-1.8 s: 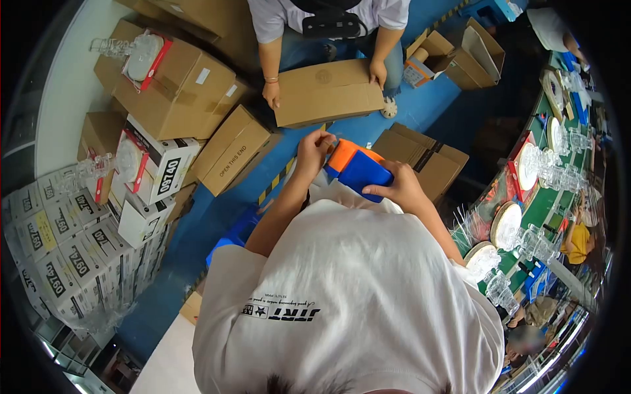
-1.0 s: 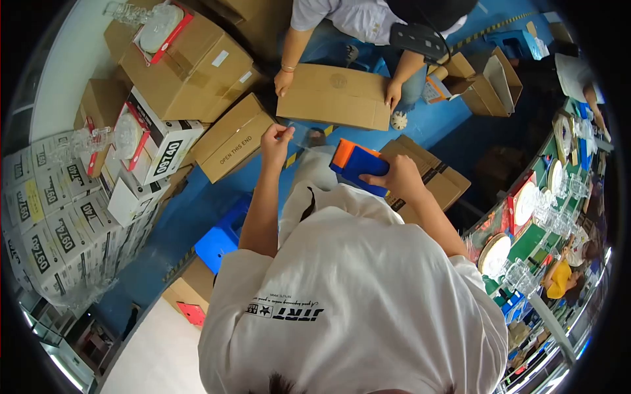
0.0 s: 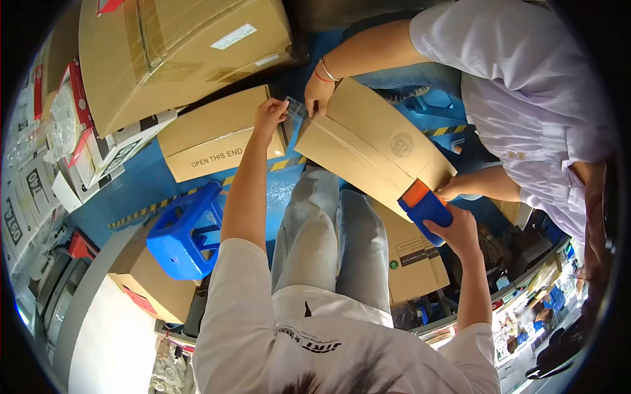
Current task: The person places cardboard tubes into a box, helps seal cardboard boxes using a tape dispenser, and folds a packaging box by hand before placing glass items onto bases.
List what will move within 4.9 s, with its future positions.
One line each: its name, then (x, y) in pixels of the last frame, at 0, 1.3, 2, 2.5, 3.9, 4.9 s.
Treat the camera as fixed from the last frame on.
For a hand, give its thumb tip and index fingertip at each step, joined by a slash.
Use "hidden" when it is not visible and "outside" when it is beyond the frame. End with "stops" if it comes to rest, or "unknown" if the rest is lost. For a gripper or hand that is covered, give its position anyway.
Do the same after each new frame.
blue and orange tape dispenser: (426, 210) (419, 195) (453, 222) (453, 219) (433, 255) (430, 261)
left hand: (288, 102)/(284, 107) (309, 128)/(302, 115) (313, 129)/(303, 115) (314, 129)/(305, 115) (357, 162)/(351, 151) (435, 211)/(432, 213)
right hand: (427, 224)/(440, 216) (421, 204)/(433, 197) (454, 230)/(461, 224) (455, 227)/(461, 221) (431, 261)/(434, 259) (428, 271)/(423, 268)

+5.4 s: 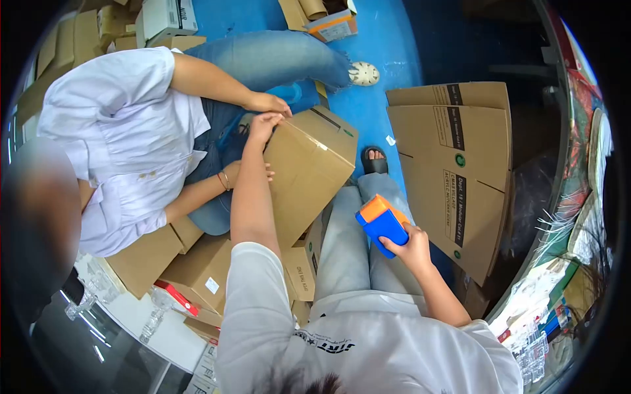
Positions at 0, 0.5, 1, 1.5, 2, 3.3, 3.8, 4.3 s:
blue and orange tape dispenser: (384, 225) (388, 222) (393, 205) (389, 195) (380, 179) (310, 297) stops
left hand: (278, 116)/(279, 117) (263, 117)/(266, 119) (278, 126)/(276, 120) (286, 151)/(277, 137) (309, 163)/(295, 147) (287, 291)/(293, 286) (285, 284)/(288, 280) (291, 290)/(294, 289)
right hand: (381, 241)/(398, 234) (388, 239)/(405, 232) (393, 219)/(408, 216) (385, 206)/(400, 203) (374, 185)/(389, 186) (313, 310)/(324, 301) (317, 313)/(329, 306) (314, 316)/(326, 308)

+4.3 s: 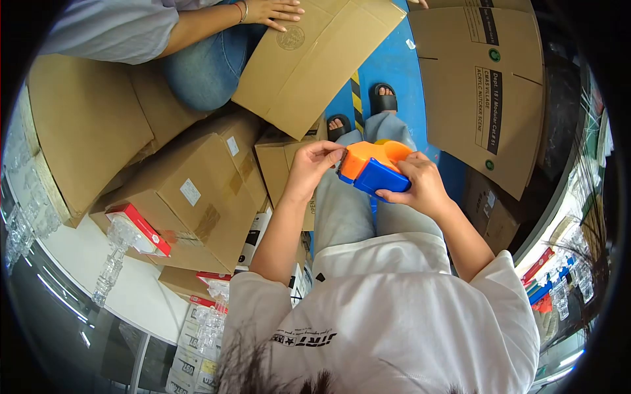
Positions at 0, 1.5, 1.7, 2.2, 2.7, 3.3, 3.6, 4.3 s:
blue and orange tape dispenser: (376, 168) (313, 182) (312, 179) (310, 172) (324, 168) (329, 160) (326, 155) (350, 156)
left hand: (340, 150)/(343, 151) (225, 94)/(224, 90) (227, 91)/(227, 88) (237, 90)/(234, 82) (258, 100)/(240, 84) unknown
right hand: (382, 194)/(402, 177) (312, 197)/(330, 193) (311, 194)/(329, 191) (310, 187)/(328, 182) (322, 179)/(340, 174) (325, 170)/(343, 168) (322, 164)/(342, 161) (341, 152)/(358, 156)

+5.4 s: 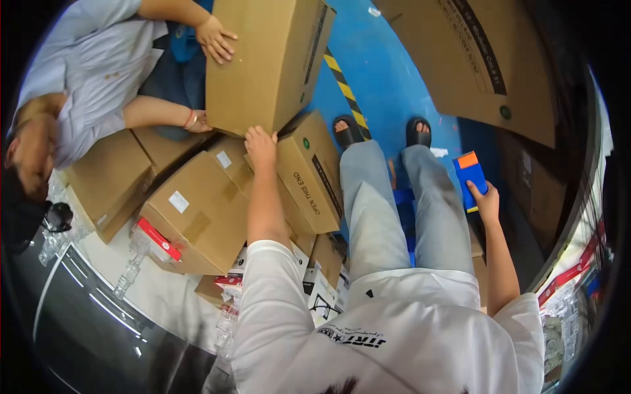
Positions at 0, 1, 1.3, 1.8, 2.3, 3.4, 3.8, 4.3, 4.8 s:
blue and orange tape dispenser: (470, 179) (500, 228) (502, 218) (492, 228) (489, 222) (478, 234) (479, 221) (483, 214) (480, 225)
left hand: (274, 131)/(261, 130) (258, 315)/(240, 289) (266, 314)/(248, 293) (303, 246)/(298, 238) (303, 232)/(300, 228) (244, 240)/(241, 237) (203, 262)/(195, 264) stops
right hand: (469, 181)/(477, 186) (496, 225)/(510, 223) (497, 228)/(513, 223) (487, 242)/(505, 233) (484, 235)/(502, 231) (488, 252)/(484, 245) (473, 234)/(487, 237) (476, 228)/(491, 231) (472, 236)/(488, 236)

